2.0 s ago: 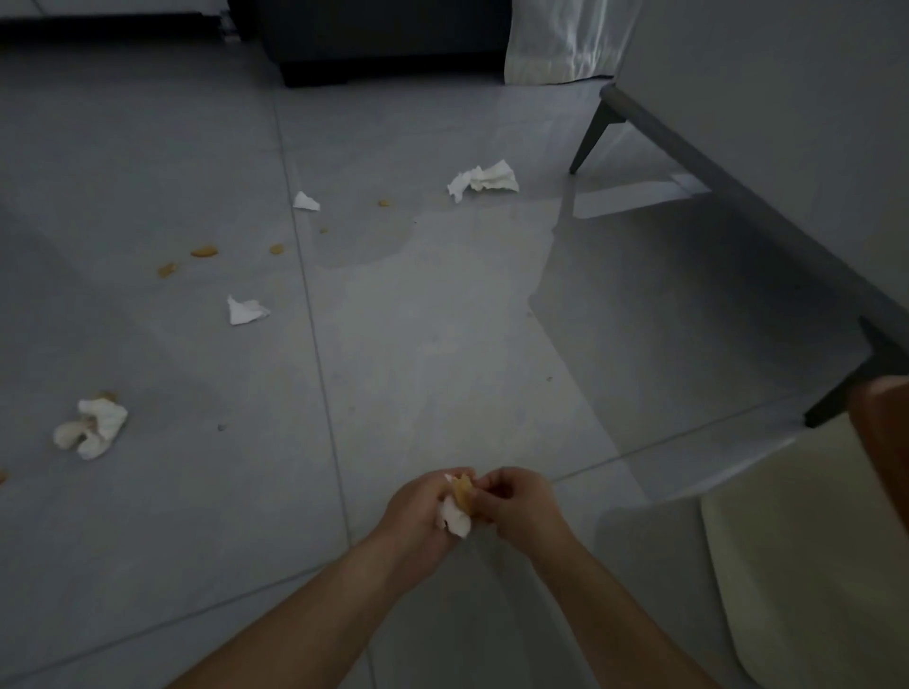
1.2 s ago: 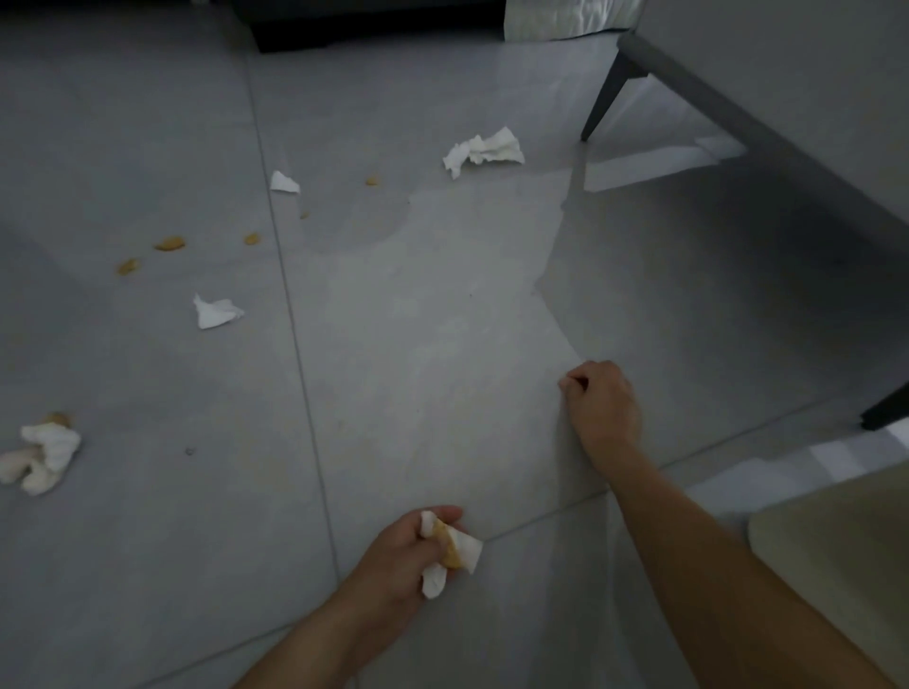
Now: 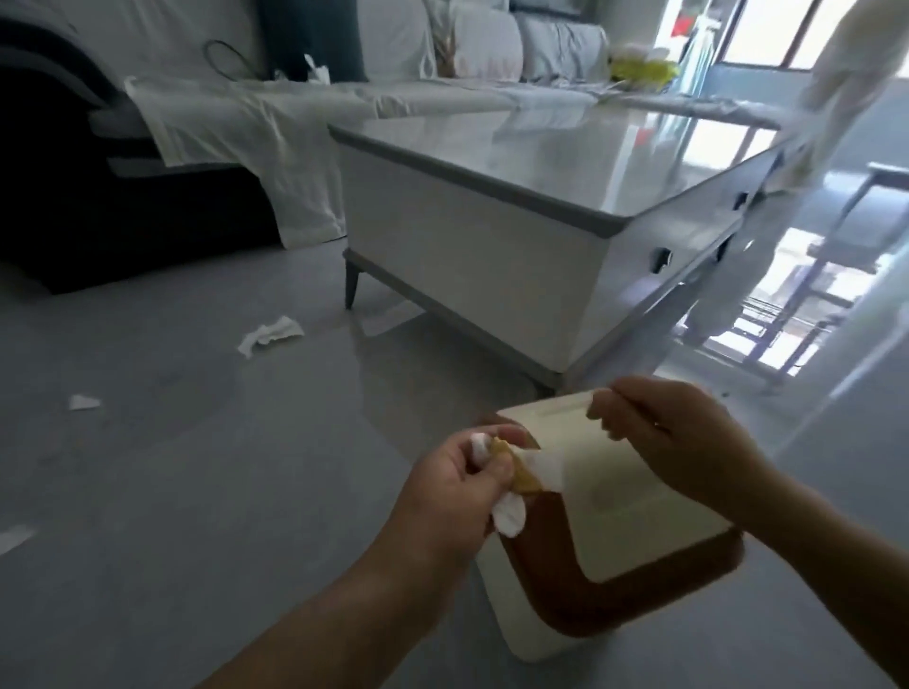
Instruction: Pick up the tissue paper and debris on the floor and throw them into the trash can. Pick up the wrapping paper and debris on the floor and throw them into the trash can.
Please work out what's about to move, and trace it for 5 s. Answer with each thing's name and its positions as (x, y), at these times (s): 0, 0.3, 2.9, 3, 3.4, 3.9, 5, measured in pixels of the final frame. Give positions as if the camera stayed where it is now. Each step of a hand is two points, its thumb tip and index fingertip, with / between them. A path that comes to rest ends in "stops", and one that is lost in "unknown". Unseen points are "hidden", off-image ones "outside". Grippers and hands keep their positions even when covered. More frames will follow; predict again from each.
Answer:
cream trash can swing lid: (625, 483) (601, 418) hidden hidden hidden hidden hidden
left hand: (510, 451)/(533, 438) (664, 520)/(671, 506) unknown
right hand: (593, 393)/(587, 417) (673, 460)/(665, 466) unknown

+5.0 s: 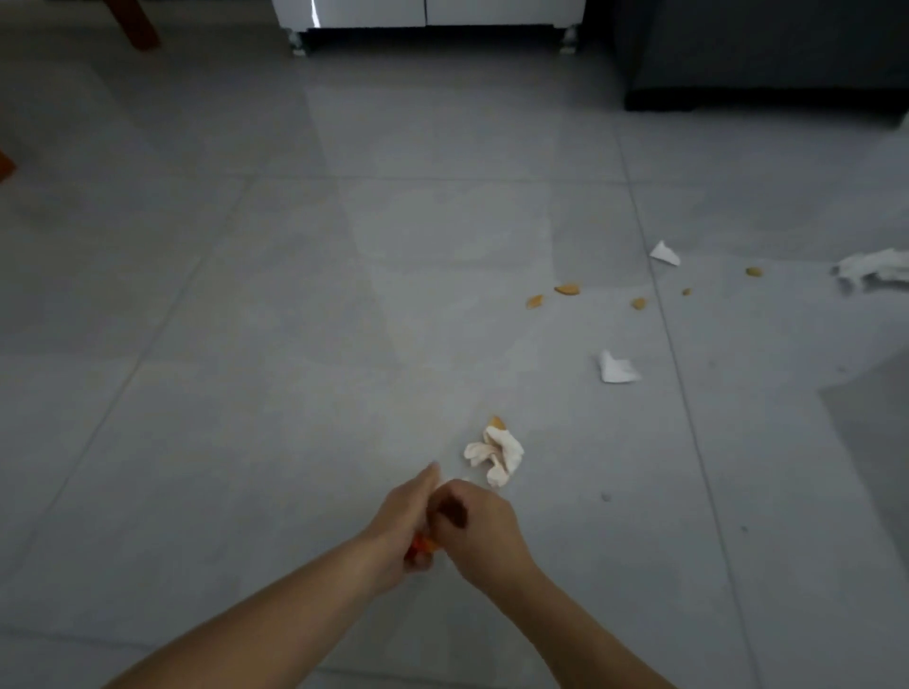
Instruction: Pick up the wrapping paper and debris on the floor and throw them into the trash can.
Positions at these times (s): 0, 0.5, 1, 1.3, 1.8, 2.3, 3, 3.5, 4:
orange and red wrapper: (423, 544) (411, 482) (435, 503) (450, 512) (424, 499) (430, 514) (478, 508) (887, 410) outside
crumpled stained tissue: (494, 453) (492, 453) (439, 470) (440, 480) (408, 483) (419, 492) (501, 461) (859, 372) outside
broad yellow chip piece: (497, 422) (497, 422) (497, 422) (497, 422) (497, 422) (488, 458) (477, 457) outside hidden
left hand: (438, 470)/(443, 504) (403, 459)/(407, 473) (432, 439)/(449, 465) (453, 438)/(472, 463) (424, 454)/(425, 458) (437, 458)/(438, 461) (498, 421)/(505, 434) outside outside
right hand: (436, 514)/(427, 515) (497, 477)/(489, 444) (434, 505)/(438, 483) (439, 502)/(433, 494) (603, 491)/(596, 472) (487, 457)/(498, 449) (462, 476)/(479, 428) outside/(888, 543) outside

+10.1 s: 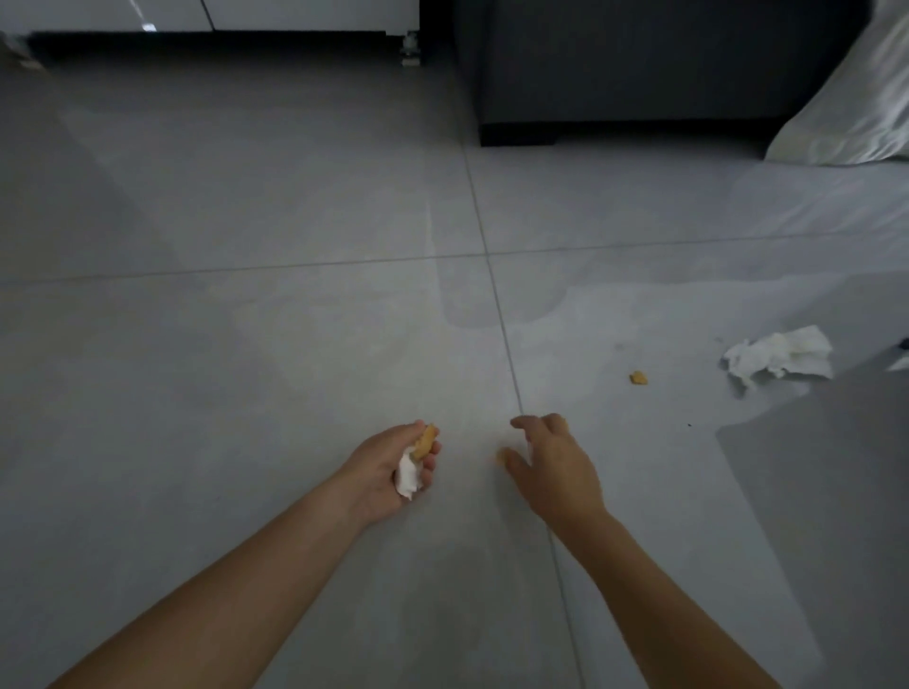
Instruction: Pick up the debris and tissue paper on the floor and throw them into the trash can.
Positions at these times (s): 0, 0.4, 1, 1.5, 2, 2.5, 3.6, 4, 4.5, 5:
folded white tissue piece: (409, 476) (463, 479) (498, 470) (499, 457) (512, 454) (522, 468) (489, 538) (522, 519) (528, 502) hidden
long yellow chip piece: (425, 442) (472, 446) (514, 436) (524, 434) (533, 432) (543, 431) (529, 491) (563, 467) (565, 457) hidden
small yellow chip piece: (501, 457) (482, 441) hidden hidden hidden hidden hidden hidden hidden hidden
tiny yellow chip crumb: (561, 423) (561, 423) (542, 442) (547, 431) hidden hidden hidden hidden hidden hidden
large torn white tissue: (780, 355) (780, 355) (780, 355) (780, 355) (780, 355) (780, 355) (782, 355) (719, 380) (668, 430) (680, 451)
left hand: (428, 426)/(438, 435) (479, 416)/(491, 440) (522, 417)/(535, 432) (514, 401)/(529, 419) (526, 388)/(550, 402) (547, 408)/(561, 423) (530, 453)/(550, 479) (564, 436)/(585, 456) (570, 427)/(588, 447) (674, 425)/(697, 441)
right hand: (504, 445)/(510, 423) (484, 455)/(481, 449) (552, 424)/(559, 425) (555, 443)/(557, 429) (537, 404)/(541, 396) (635, 388)/(630, 380) (718, 373)/(730, 354) (726, 374)/(723, 367) (676, 428)/(669, 414) (711, 435)/(705, 408)

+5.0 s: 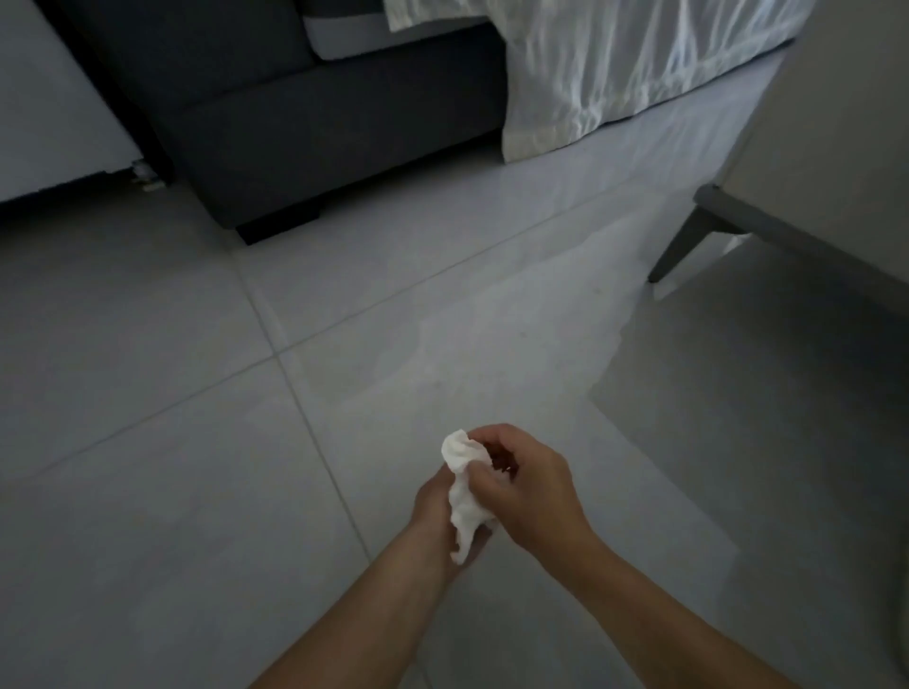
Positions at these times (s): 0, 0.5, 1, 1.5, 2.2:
large torn white tissue: (467, 490) (648, 515) (775, 462) hidden hidden
left hand: (464, 461)/(483, 470) (625, 446)/(662, 470) (753, 355)/(775, 411) unknown
right hand: (472, 471)/(459, 448) (643, 538)/(623, 505) outside unknown

